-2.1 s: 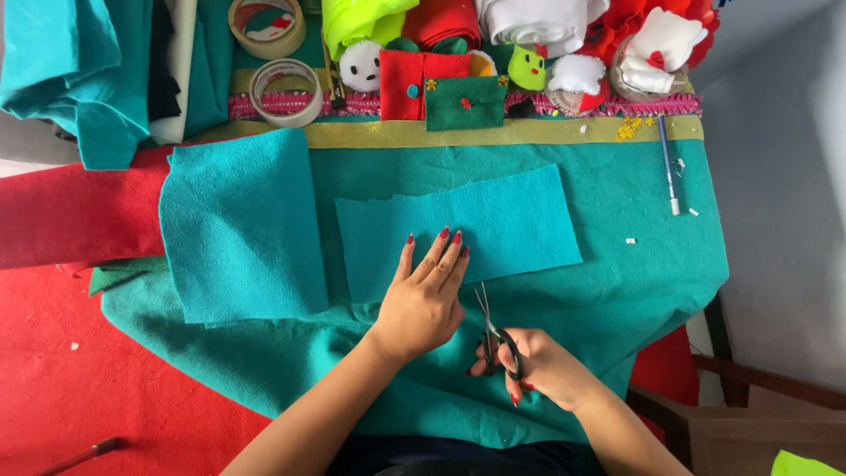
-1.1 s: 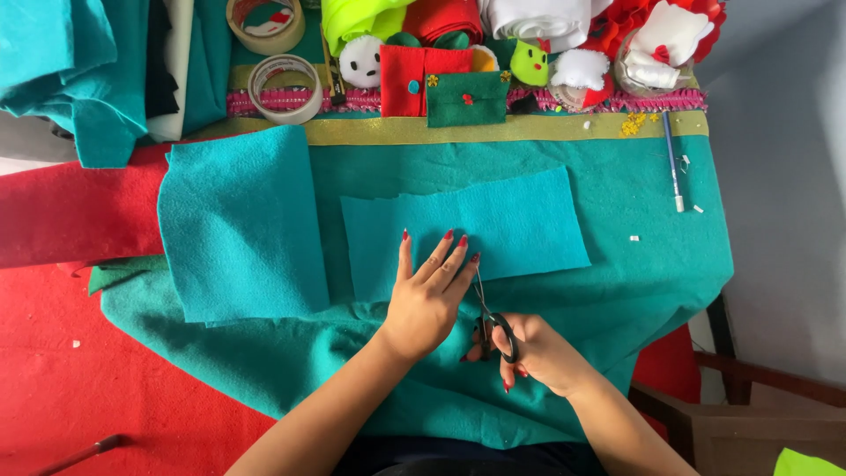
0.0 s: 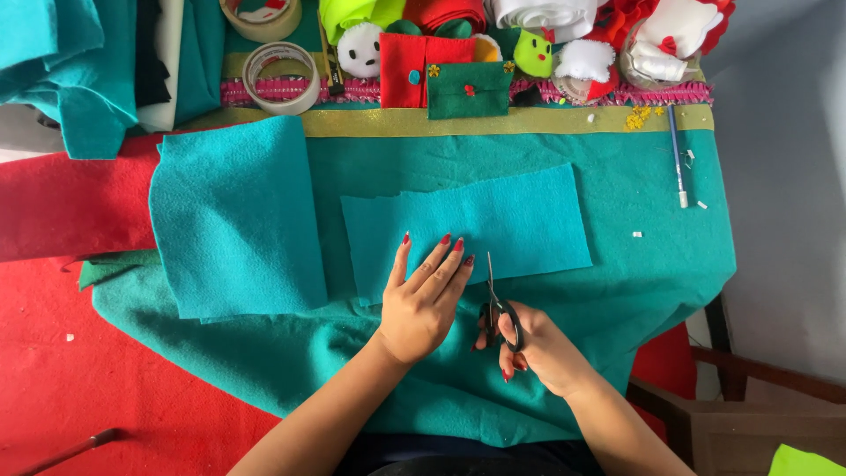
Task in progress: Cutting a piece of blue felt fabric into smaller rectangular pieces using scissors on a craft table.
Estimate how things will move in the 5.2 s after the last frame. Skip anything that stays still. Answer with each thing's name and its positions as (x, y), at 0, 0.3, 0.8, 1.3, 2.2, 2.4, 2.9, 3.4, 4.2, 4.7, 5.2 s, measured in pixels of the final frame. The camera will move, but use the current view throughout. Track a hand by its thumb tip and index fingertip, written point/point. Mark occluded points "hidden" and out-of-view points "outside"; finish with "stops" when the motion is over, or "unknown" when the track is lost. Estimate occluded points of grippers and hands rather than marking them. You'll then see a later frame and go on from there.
black-handled scissors: (496, 304) (499, 304) (501, 305) (502, 306) (499, 309) (499, 308) (499, 307) (500, 299) (496, 290) (498, 292) (507, 285)
blue felt rectangle with ragged edge: (406, 242) (406, 242) (406, 242) (406, 242) (406, 242) (406, 242) (406, 242) (406, 242) (406, 242) (406, 242) (426, 258)
left hand: (456, 277)/(472, 263) (450, 272)/(472, 253) (474, 284)/(489, 273) (475, 285)/(488, 276) (484, 287)/(487, 282) (484, 287)/(487, 282) (485, 287)/(487, 283) (487, 289)/(491, 284) (484, 284)/(488, 279) (447, 249)/(465, 224) (478, 227)/(470, 170)
right hand: (503, 315)/(485, 331) (506, 315)/(489, 333) (501, 317)/(493, 332) (500, 317)/(492, 335) (491, 314)/(489, 337) (492, 312)/(486, 336) (490, 313)/(492, 337) (494, 305)/(488, 330) (484, 297)/(488, 323) (484, 293)/(488, 328) (492, 284)/(504, 324)

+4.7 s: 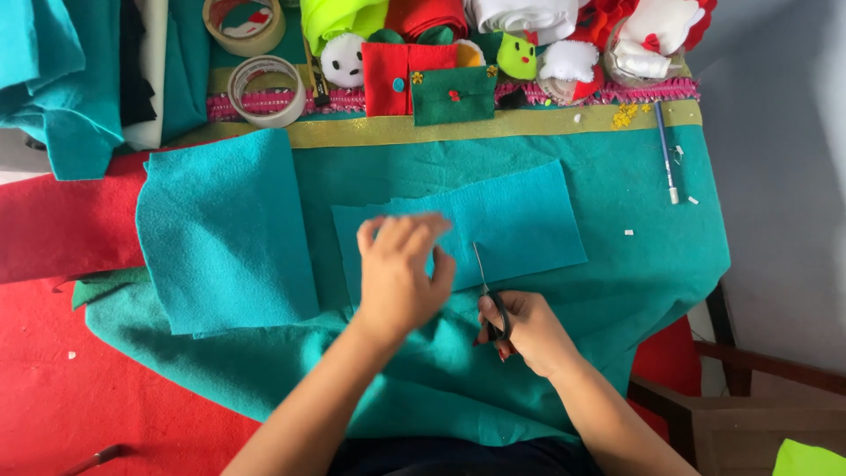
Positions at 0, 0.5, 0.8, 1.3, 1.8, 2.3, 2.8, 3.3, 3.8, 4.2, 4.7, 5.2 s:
black-handled scissors: (488, 295) (496, 288) (535, 308) (568, 326) (568, 329) (571, 331) (672, 345) (629, 373) (735, 371) (615, 360) (623, 380) (614, 378)
small blue felt rectangle: (521, 222) (526, 222) (508, 219) (519, 223) (516, 218) (522, 214) (511, 216) (562, 247) (541, 230) (574, 243) (570, 254) (568, 249)
blue felt rectangle with ragged edge: (397, 247) (416, 263) (437, 308) (461, 341) (449, 348) (452, 353) (441, 345) (492, 390) (494, 367) (527, 379) (542, 420) (545, 421)
left hand: (433, 254)/(450, 229) (466, 230)/(456, 174) (462, 269)/(522, 195) (474, 314)/(517, 248) (471, 318)/(517, 248) (471, 322)/(519, 249) (465, 319)/(518, 251) (514, 363)/(570, 281) (501, 336)/(557, 264) (507, 361)/(578, 295) (544, 395)/(596, 299) (541, 394)/(593, 290)
right hand: (474, 296)/(480, 331) (481, 288)/(494, 327) (534, 331)/(533, 338) (590, 345)/(559, 353) (590, 350)/(564, 352) (593, 353)/(566, 357) (726, 386)/(652, 368) (624, 389)/(570, 335) (689, 326)/(691, 382) (608, 404)/(647, 368) (648, 415)/(594, 392) (606, 429)/(640, 383)

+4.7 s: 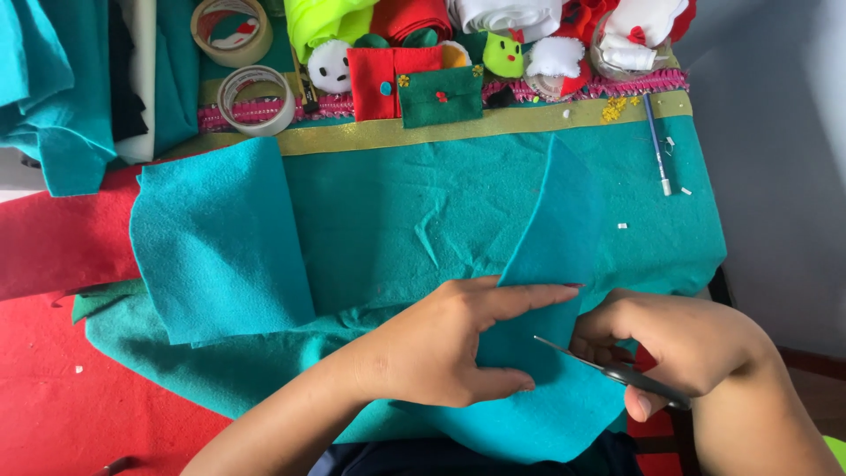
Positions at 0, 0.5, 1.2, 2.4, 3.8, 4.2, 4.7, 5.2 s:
black-handled scissors: (611, 373) (611, 372) (618, 384) (625, 386) (618, 389) (618, 393) (605, 391) (606, 396)
small blue felt rectangle: (555, 249) (553, 244) (571, 246) (576, 244) (585, 246) (582, 245) (591, 244) (593, 240)
blue felt rectangle with ragged edge: (529, 415) (530, 416) (541, 424) (546, 424) (560, 432) (557, 434) (563, 435) (563, 437)
left hand: (531, 391)/(580, 293) (528, 390)/(576, 284) (533, 403)/(588, 294) (534, 403)/(588, 291) (547, 427)/(601, 302) (535, 401)/(586, 294) (541, 412)/(588, 292) (538, 416)/(592, 291)
right hand: (633, 407)/(586, 387) (600, 423)/(633, 376) (645, 417)/(646, 378) (618, 422)/(641, 403) (617, 417)/(640, 408) (634, 404)/(641, 408) (630, 389)/(632, 397) (634, 384)/(631, 401)

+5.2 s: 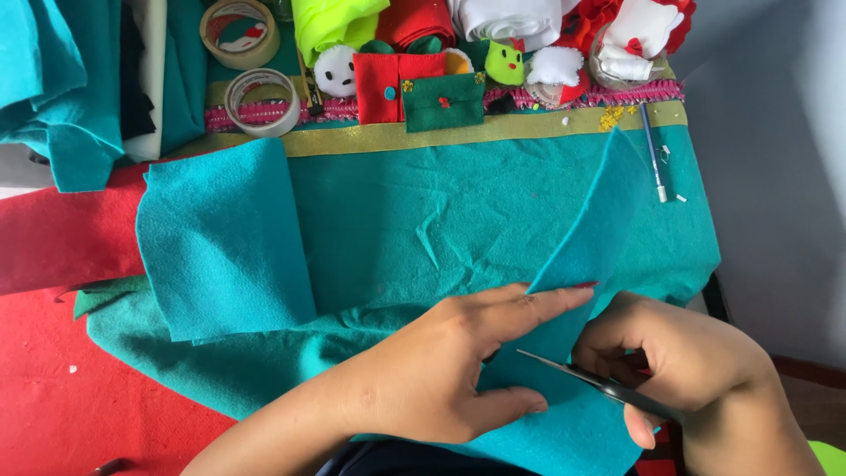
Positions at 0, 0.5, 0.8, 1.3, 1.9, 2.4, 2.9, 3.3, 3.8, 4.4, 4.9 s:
black-handled scissors: (604, 386) (594, 382) (586, 380) (605, 284) (570, 223) (565, 222) (565, 222) (565, 222) (565, 222) (565, 222) (584, 225)
small blue felt rectangle: (592, 241) (598, 238) (592, 236) (418, 166) (406, 212) (424, 236) (407, 233) (350, 214) (406, 238) (456, 252) (454, 272)
blue felt rectangle with ragged edge: (562, 434) (564, 434) (559, 433) (411, 339) (411, 339) (429, 344) (610, 148) (460, 152) (450, 153) stops
left hand: (538, 410)/(591, 289) (539, 412)/(592, 287) (538, 415)/(591, 286) (408, 242)/(398, 179) (376, 233)/(383, 199) (399, 259)/(391, 207) (377, 254)/(382, 235) (341, 246)/(298, 213) (410, 280)/(370, 208) (441, 275)/(449, 247) (413, 290)/(438, 258)
right hand: (631, 384)/(628, 401) (607, 434)/(619, 397) (581, 414)/(611, 397) (593, 313)/(600, 300) (573, 235)/(593, 207) (485, 310)/(491, 302) (664, 163)/(675, 162) (555, 190)/(564, 150) (541, 235)/(520, 203) (539, 217)/(540, 205) (596, 259)/(614, 226)

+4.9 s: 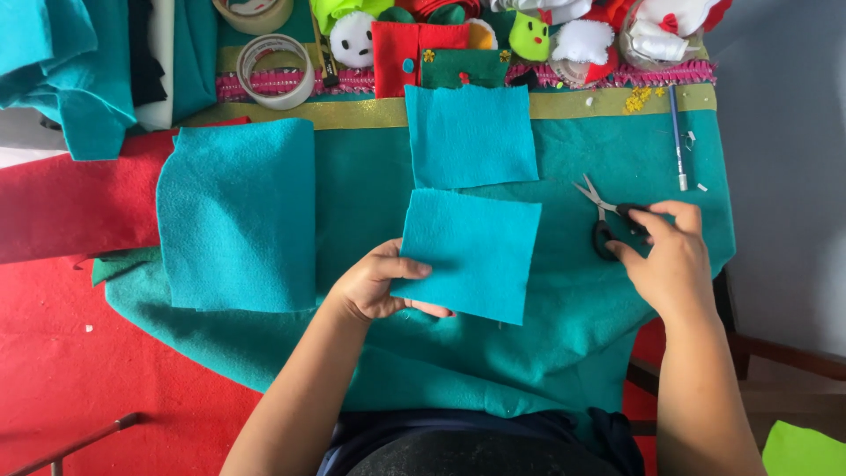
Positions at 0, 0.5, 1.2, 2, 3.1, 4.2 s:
black-handled scissors: (609, 216) (608, 226) (527, 270) (561, 252) (588, 222) (597, 215)
small blue felt rectangle: (469, 254) (458, 235) (461, 248) (443, 224) (462, 227) (469, 208)
left hand: (428, 271)/(452, 239) (402, 251)/(355, 198) (462, 290)/(433, 237) (441, 271)/(415, 210) (420, 259)/(423, 253) (421, 205)/(415, 192)
right hand: (611, 245)/(632, 213) (610, 251)/(602, 243) (527, 265)/(506, 294) (549, 257)/(540, 265) (584, 257)/(592, 212) (513, 199)/(515, 202)

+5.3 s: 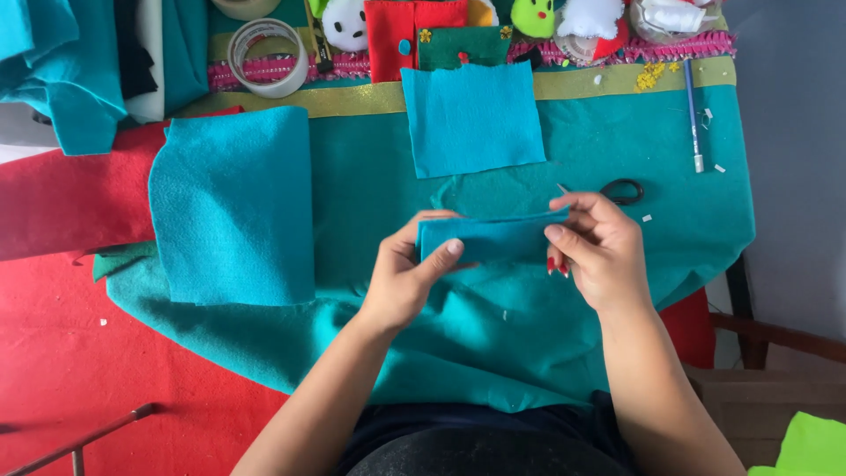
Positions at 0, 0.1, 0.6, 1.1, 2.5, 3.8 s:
small blue felt rectangle: (490, 239) (494, 250) (511, 268) (509, 270) (492, 222) (490, 223)
left hand: (464, 248)/(466, 222) (468, 255)/(472, 233) (466, 252)/(471, 245) (475, 264)/(475, 247) (467, 256)/(445, 198) (450, 227)/(435, 238)
right hand: (547, 228)/(552, 206) (554, 236)/(557, 222) (567, 258)/(580, 227) (576, 238)/(577, 238) (570, 225)/(597, 186) (531, 210)/(546, 211)

